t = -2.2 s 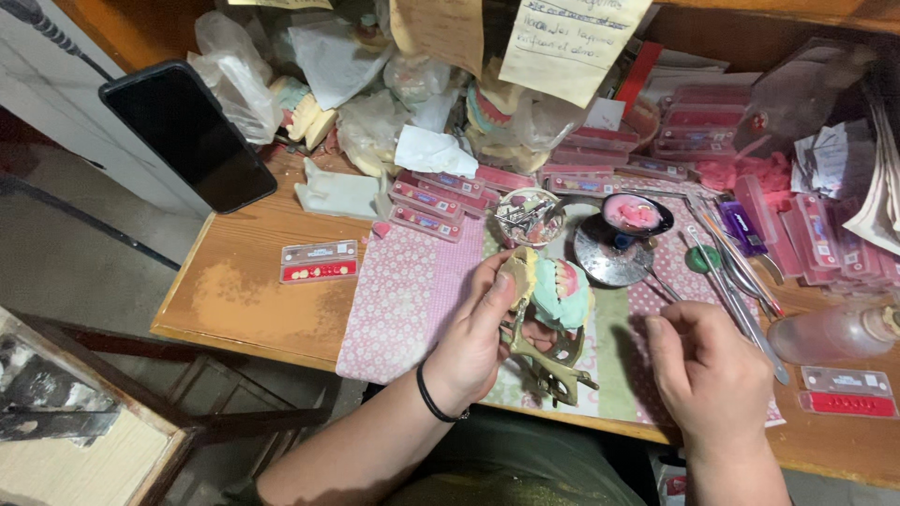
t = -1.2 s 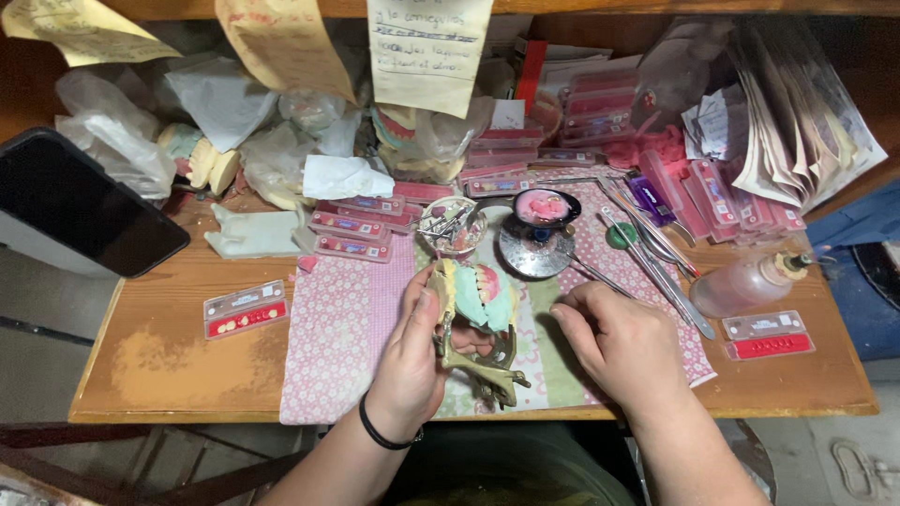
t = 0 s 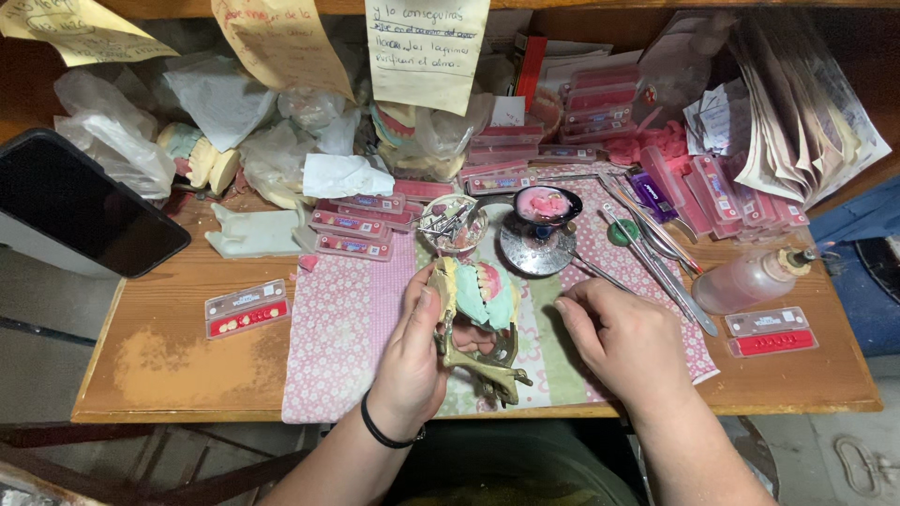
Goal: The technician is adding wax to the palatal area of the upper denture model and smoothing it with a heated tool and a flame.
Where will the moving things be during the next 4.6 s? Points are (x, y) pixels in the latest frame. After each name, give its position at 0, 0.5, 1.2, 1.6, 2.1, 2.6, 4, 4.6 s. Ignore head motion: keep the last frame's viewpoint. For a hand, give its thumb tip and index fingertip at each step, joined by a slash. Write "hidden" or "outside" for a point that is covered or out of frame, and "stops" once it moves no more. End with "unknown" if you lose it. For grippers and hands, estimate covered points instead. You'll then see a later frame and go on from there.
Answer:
metal wax spatula: (602, 274) (602, 274) (602, 274) (602, 274) (602, 274) (617, 282) (687, 279) (682, 277)
right hand: (563, 304)/(575, 304) (566, 301)/(576, 301) (564, 304)/(573, 303) (548, 313)/(553, 290) (537, 325)/(569, 329) (596, 284)/(609, 287) (671, 271)/(669, 251) (682, 274)/(665, 257)

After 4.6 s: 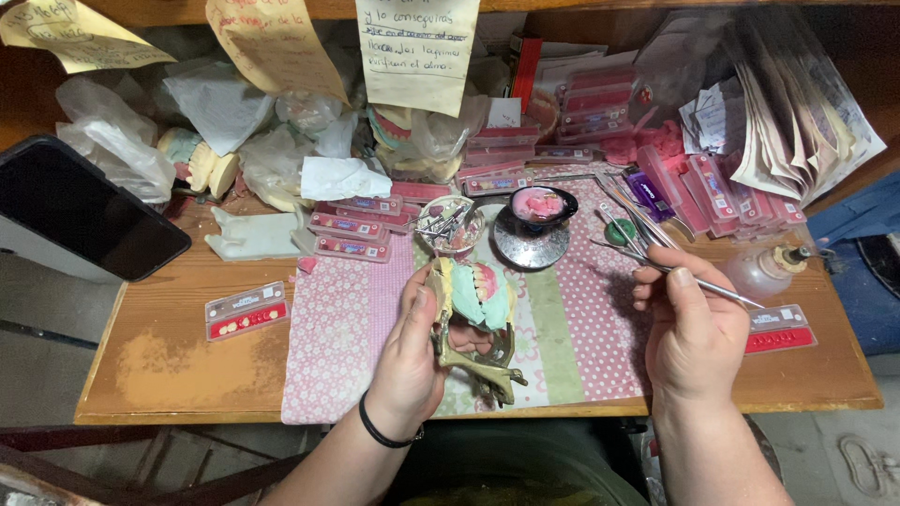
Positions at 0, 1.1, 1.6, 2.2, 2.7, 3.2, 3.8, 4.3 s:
metal wax spatula: (678, 274) (625, 253) (621, 247) (646, 245) (626, 240) stops
left hand: (426, 292)/(442, 268) (447, 315)/(443, 265) stops
right hand: (676, 270)/(660, 253) (632, 246)/(604, 241) (623, 241)/(606, 233) (656, 234)/(636, 234) (645, 232)/(625, 231) (649, 231)/(630, 230) (639, 236)/(625, 232) (638, 239)/(622, 234)

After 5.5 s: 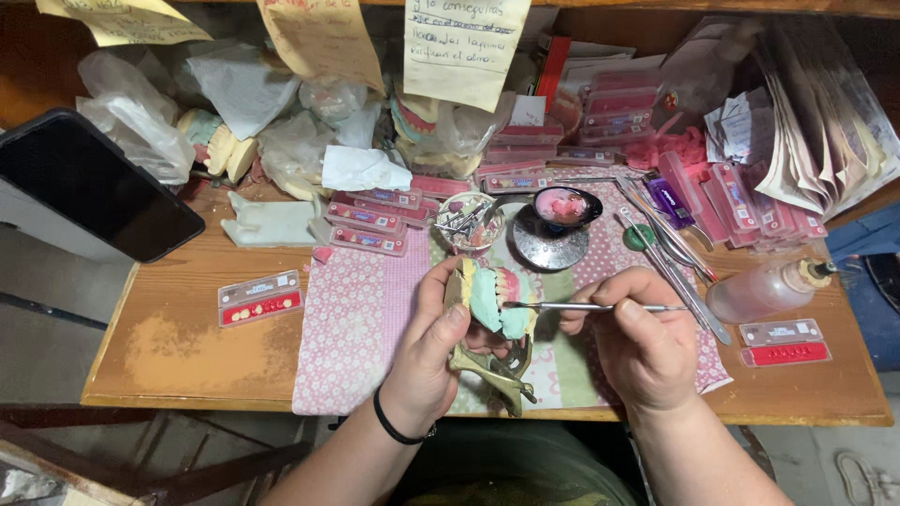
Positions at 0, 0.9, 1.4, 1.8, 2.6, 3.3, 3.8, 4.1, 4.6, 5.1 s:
dental articulator with denture model: (492, 325) (490, 323) (495, 325) (498, 324) (499, 325) (499, 318) (495, 300) (491, 294) (479, 299) (483, 295)
metal wax spatula: (593, 306) (660, 237) (673, 250) (606, 295) (616, 295) (650, 268) (680, 243) (670, 251) (667, 246) (661, 242)
left hand: (463, 309)/(463, 263) (457, 309)/(457, 262) (466, 310)/(461, 261) (468, 309)/(463, 262) (467, 304)/(461, 259) (493, 313)/(466, 245) (494, 294)/(467, 230) (479, 289)/(457, 229) (452, 281)/(441, 232) (443, 274)/(452, 233)
right hand: (623, 308)/(602, 303) (688, 232)/(663, 229) (690, 242)/(668, 239) (632, 288)/(611, 289) (647, 293)/(626, 287) (678, 261)/(656, 259) (696, 241)/(683, 234) (682, 254)/(673, 243) (674, 242)/(654, 231) (685, 232)/(649, 228)

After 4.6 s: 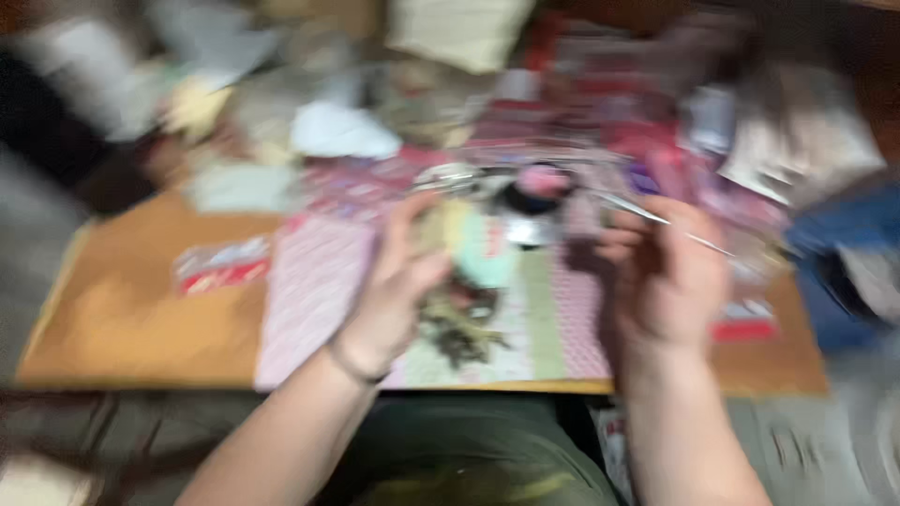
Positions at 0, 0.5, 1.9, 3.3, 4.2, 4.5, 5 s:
dental articulator with denture model: (471, 270) (475, 265) (482, 283) (479, 289) stops
metal wax spatula: (658, 221) (651, 218) (608, 257) (644, 238) (584, 278) (586, 279) (595, 264)
left hand: (445, 249)/(433, 202) (437, 241)/(444, 203) (460, 260)/(468, 211) stops
right hand: (665, 217)/(646, 205) (676, 208)/(641, 204) (648, 256)/(617, 251) (670, 226)/(635, 224) (622, 278)/(585, 274) (625, 279)/(588, 272) (637, 259)/(597, 259)

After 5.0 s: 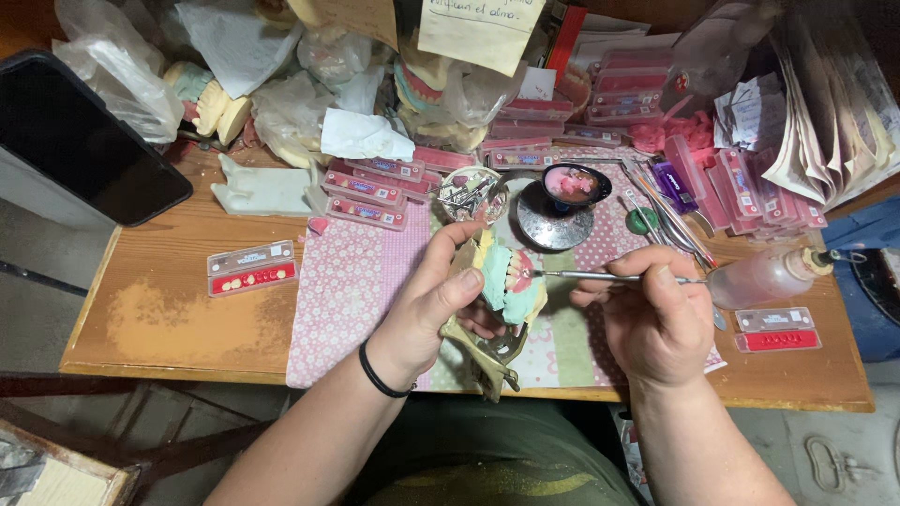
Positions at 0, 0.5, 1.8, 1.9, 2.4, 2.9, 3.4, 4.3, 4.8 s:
metal wax spatula: (616, 277) (651, 250) (608, 284) (614, 280) (616, 276) (617, 274) (608, 276) (676, 227) (612, 281)
right hand: (661, 273)/(619, 271) (683, 247)/(642, 234) (655, 281)/(615, 279) (658, 278)/(615, 272) (660, 277)/(618, 269) (663, 277)/(624, 269) (659, 279)/(614, 269) (705, 220)/(673, 217) (655, 283)/(619, 274)

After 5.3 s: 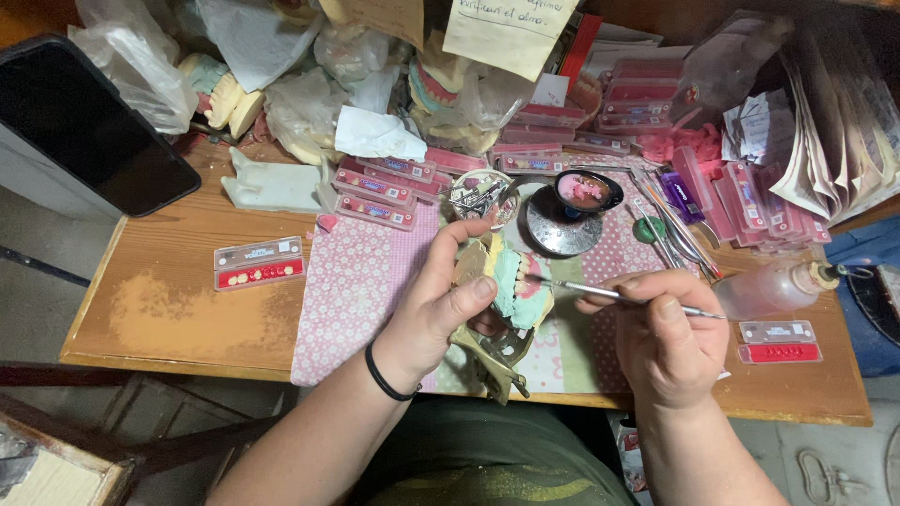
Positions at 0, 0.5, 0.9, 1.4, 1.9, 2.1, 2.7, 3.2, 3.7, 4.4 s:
metal wax spatula: (626, 297) (626, 307) (625, 293) (670, 255) (676, 229) (674, 259) (615, 284) (622, 294) (618, 290) (617, 307)
left hand: (493, 280)/(487, 224) (496, 284)/(487, 225) (492, 284)/(487, 223) (489, 288)/(489, 226) (481, 292)/(496, 228) (481, 295)/(497, 228) (485, 298)/(501, 225) (481, 294)/(497, 222) (482, 295)/(497, 221) (495, 283)/(497, 217)
right hand: (664, 304)/(629, 294) (660, 319)/(627, 312) (671, 295)/(627, 289) (710, 254)/(665, 237) (707, 224)/(671, 220) (703, 255)/(669, 250) (666, 290)/(623, 277) (680, 305)/(630, 284) (672, 298)/(622, 279) (660, 313)/(621, 301)

